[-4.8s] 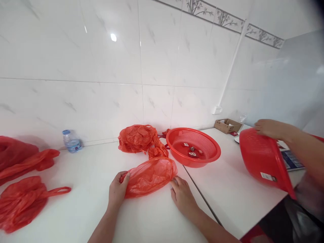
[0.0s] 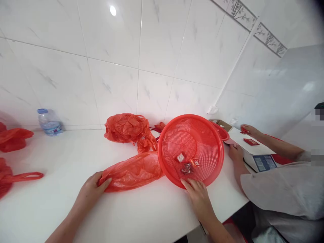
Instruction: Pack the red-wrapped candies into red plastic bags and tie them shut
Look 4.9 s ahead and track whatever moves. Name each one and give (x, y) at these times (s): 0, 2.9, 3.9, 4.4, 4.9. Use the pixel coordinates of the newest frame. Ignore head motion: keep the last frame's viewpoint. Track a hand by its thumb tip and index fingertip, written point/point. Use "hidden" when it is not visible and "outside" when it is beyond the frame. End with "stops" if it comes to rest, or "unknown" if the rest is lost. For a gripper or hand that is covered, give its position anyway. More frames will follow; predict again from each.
red plastic colander basket: (191, 151) (167, 168) stops
handful of red-wrapped candies: (185, 165) (159, 173) (122, 171) stops
left hand: (110, 177)/(109, 177) (99, 176)/(98, 180) stops
right hand: (189, 189)/(182, 180) (164, 171)/(160, 166) unknown

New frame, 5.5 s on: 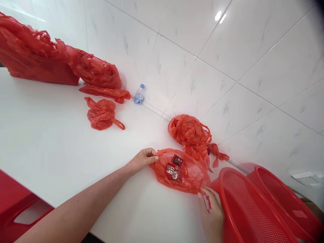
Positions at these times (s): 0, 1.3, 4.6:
red plastic bag: (180, 171) (207, 176) (187, 187)
left hand: (160, 157)/(156, 158) (181, 137)/(173, 140) unknown
right hand: (200, 195)/(201, 190) (254, 193)/(243, 199) (214, 180)/(208, 172)

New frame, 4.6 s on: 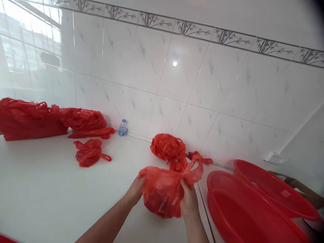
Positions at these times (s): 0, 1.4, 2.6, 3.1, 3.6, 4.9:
red plastic bag: (165, 191) (160, 192) (156, 202) (155, 203) (155, 209) (157, 205)
right hand: (181, 177)/(179, 174) (181, 175)/(177, 177) (166, 177)/(166, 188) (159, 183)/(160, 190) (154, 187)/(157, 183) (163, 184)/(161, 178)

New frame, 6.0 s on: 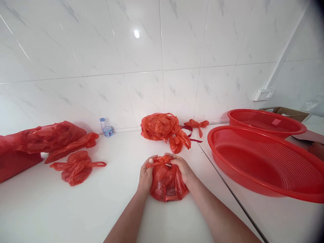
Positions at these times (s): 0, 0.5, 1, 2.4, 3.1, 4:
red plastic bag: (168, 181) (163, 170) (161, 168) (98, 163) (92, 166) (93, 166)
red plastic bag: (179, 141) (179, 141) (179, 141) (179, 141) (178, 146) (159, 167)
left hand: (153, 159)/(158, 156) (134, 157)/(138, 157) (133, 157)/(135, 157) (112, 161)/(84, 173) (115, 161)/(108, 158) (158, 165)/(155, 155)
right hand: (170, 162)/(167, 155) (182, 153)/(185, 151) (184, 153)/(187, 151) (168, 162)/(166, 159) (172, 161)/(172, 150) (161, 166)/(160, 161)

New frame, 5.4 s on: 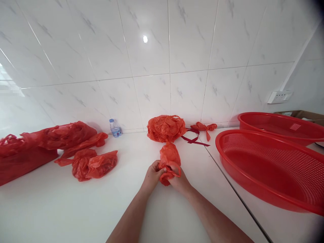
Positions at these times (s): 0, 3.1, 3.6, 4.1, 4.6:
red plastic bag: (169, 163) (171, 173) (169, 171) (170, 176) (170, 180)
left hand: (167, 169)/(166, 163) (152, 161)/(151, 157) (140, 156)/(144, 155) (171, 177)/(171, 167) (162, 190)/(164, 168)
right hand: (165, 170)/(164, 170) (169, 174)/(166, 169) (173, 171)/(174, 171) (174, 169)/(175, 175) (182, 161)/(180, 163)

